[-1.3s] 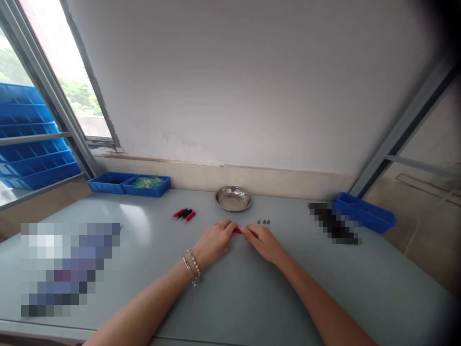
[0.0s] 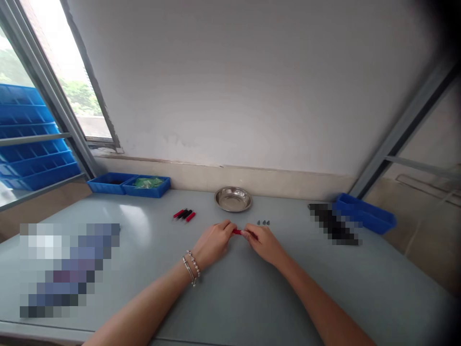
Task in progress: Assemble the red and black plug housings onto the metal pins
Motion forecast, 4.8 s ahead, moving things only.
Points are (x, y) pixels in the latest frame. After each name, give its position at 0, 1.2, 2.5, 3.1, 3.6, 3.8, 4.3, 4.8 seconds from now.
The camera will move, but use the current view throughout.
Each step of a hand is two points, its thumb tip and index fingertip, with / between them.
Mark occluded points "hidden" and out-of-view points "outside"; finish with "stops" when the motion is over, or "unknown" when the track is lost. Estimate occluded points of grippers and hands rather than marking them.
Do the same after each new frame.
red plug housing: (236, 232) (179, 210) stops
red plug housing: (191, 216) (191, 216) hidden (193, 215) (196, 217) (197, 217) (209, 213) (236, 229)
small metal pin: (268, 222) (268, 222) (269, 222) hidden hidden hidden (273, 223) (245, 228)
left hand: (231, 234)/(236, 234) (177, 210)/(177, 213) (198, 221)/(196, 220) (192, 218)/(190, 219) (194, 219)/(192, 221) (196, 219)/(192, 222) (207, 218)/(205, 220) (232, 232)/(234, 233)
right hand: (243, 231)/(251, 242) (269, 224)/(274, 225) (263, 221)/(267, 223) (267, 222)/(267, 224) (267, 223)/(267, 223) (266, 223)/(267, 223) (267, 223)/(268, 225) (240, 233)/(241, 232)

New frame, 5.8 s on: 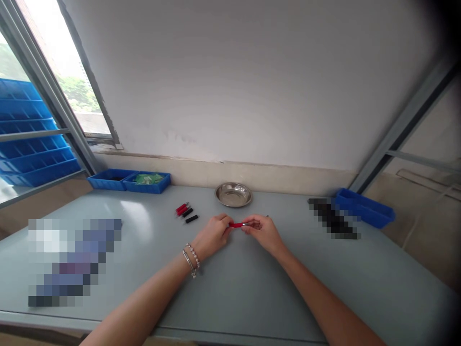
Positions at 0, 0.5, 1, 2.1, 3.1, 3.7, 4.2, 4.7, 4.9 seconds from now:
red plug housing: (236, 225) (236, 225) (236, 225) (236, 224) (237, 225) (237, 224) (235, 224) (192, 197) (185, 201)
small metal pin: (245, 224) (244, 226) (244, 226) (244, 224) hidden hidden hidden (198, 192) (190, 196)
left hand: (230, 228)/(234, 228) (228, 227)/(235, 228) (228, 225)/(234, 227) (230, 227)/(235, 225) (230, 225)/(235, 225) (230, 224)/(234, 225) (230, 225)/(235, 224) (188, 201)/(189, 199) (182, 204)/(183, 204)
right hand: (242, 228)/(242, 225) (242, 228)/(241, 229) (243, 227)/(240, 230) (243, 226)/(249, 236) (242, 223)/(251, 239) (242, 221)/(248, 235) (242, 224)/(243, 231) (270, 214)/(280, 210) (269, 217)/(278, 214)

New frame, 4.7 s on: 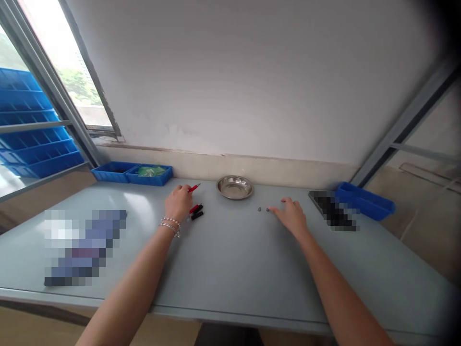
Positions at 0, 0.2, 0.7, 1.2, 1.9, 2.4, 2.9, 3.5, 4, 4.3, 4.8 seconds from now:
red plug housing: (194, 188) (187, 193) (186, 195) (188, 198) hidden hidden (194, 203) stops
black plug housing: (197, 214) (197, 214) (197, 214) (197, 214) hidden hidden (204, 218) (235, 219) stops
small metal pin: (200, 185) (192, 189) (192, 191) (192, 195) hidden hidden hidden (200, 199) stops
small metal pin: (268, 209) (268, 209) (268, 209) (269, 208) (273, 207) (271, 201) (264, 203) (244, 213) stops
left hand: (190, 193)/(191, 191) (184, 197)/(185, 196) (182, 198)/(184, 199) (183, 198)/(183, 200) (206, 206)/(204, 206) (208, 216)/(206, 213) (201, 221)/(204, 219) (236, 224)/(239, 221) stops
right hand: (270, 207)/(280, 203) (269, 210)/(278, 207) (269, 211)/(271, 211) (269, 210)/(271, 209) (273, 210)/(272, 210) (268, 204)/(268, 203) (262, 205)/(262, 206) (241, 218)/(242, 217) (240, 221)/(242, 220) (240, 218)/(242, 220) (240, 219)/(247, 227)

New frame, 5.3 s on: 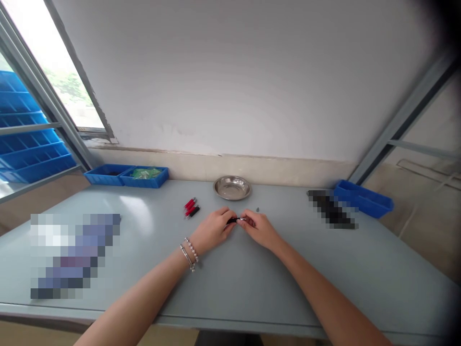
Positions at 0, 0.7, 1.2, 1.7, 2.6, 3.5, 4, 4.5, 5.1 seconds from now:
black plug housing: (232, 220) (234, 220) (232, 219) (233, 221) (179, 189) (184, 202) hidden hidden (185, 203)
black plug housing: (194, 211) (194, 211) (194, 211) (194, 211) (194, 211) (194, 211) (196, 208) (202, 210) (231, 216)
small metal pin: (240, 219) (242, 220) (240, 218) (218, 205) (185, 184) hidden hidden hidden (190, 199)
small metal pin: (258, 210) (258, 210) (258, 210) (258, 210) (258, 210) (258, 210) (258, 208) (256, 207) (246, 212)
left hand: (234, 224)/(237, 222) (235, 224)/(238, 223) (234, 224)/(237, 223) (234, 224)/(237, 224) (183, 190)/(182, 191) (185, 202)/(185, 203) (196, 211)/(194, 212) (199, 210)/(198, 213) (229, 220)/(231, 216)
right hand: (238, 220)/(244, 227) (237, 222)/(245, 228) (239, 220)/(248, 230) (240, 218)/(247, 229) (267, 196)/(266, 208) (258, 210)/(257, 207) (257, 210)/(254, 210) (255, 211)/(251, 210) (243, 216)/(241, 213)

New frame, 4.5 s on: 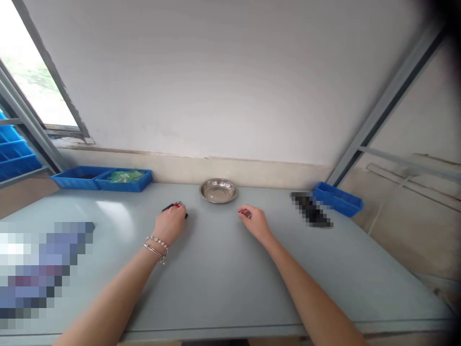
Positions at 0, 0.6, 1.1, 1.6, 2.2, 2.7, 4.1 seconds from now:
black plug housing: (186, 215) (216, 221) (218, 221) stops
small metal pin: (240, 211) (229, 217) (228, 217) (227, 220) (226, 221) hidden (226, 223)
left hand: (183, 216)/(183, 218) (214, 224)/(217, 220) (217, 225)/(220, 222) stops
right hand: (241, 214)/(237, 214) (228, 221)/(227, 217) (227, 219)/(226, 217) (225, 224)/(225, 219) (225, 220)/(227, 224) (226, 220)/(232, 232) (226, 222)/(231, 229)

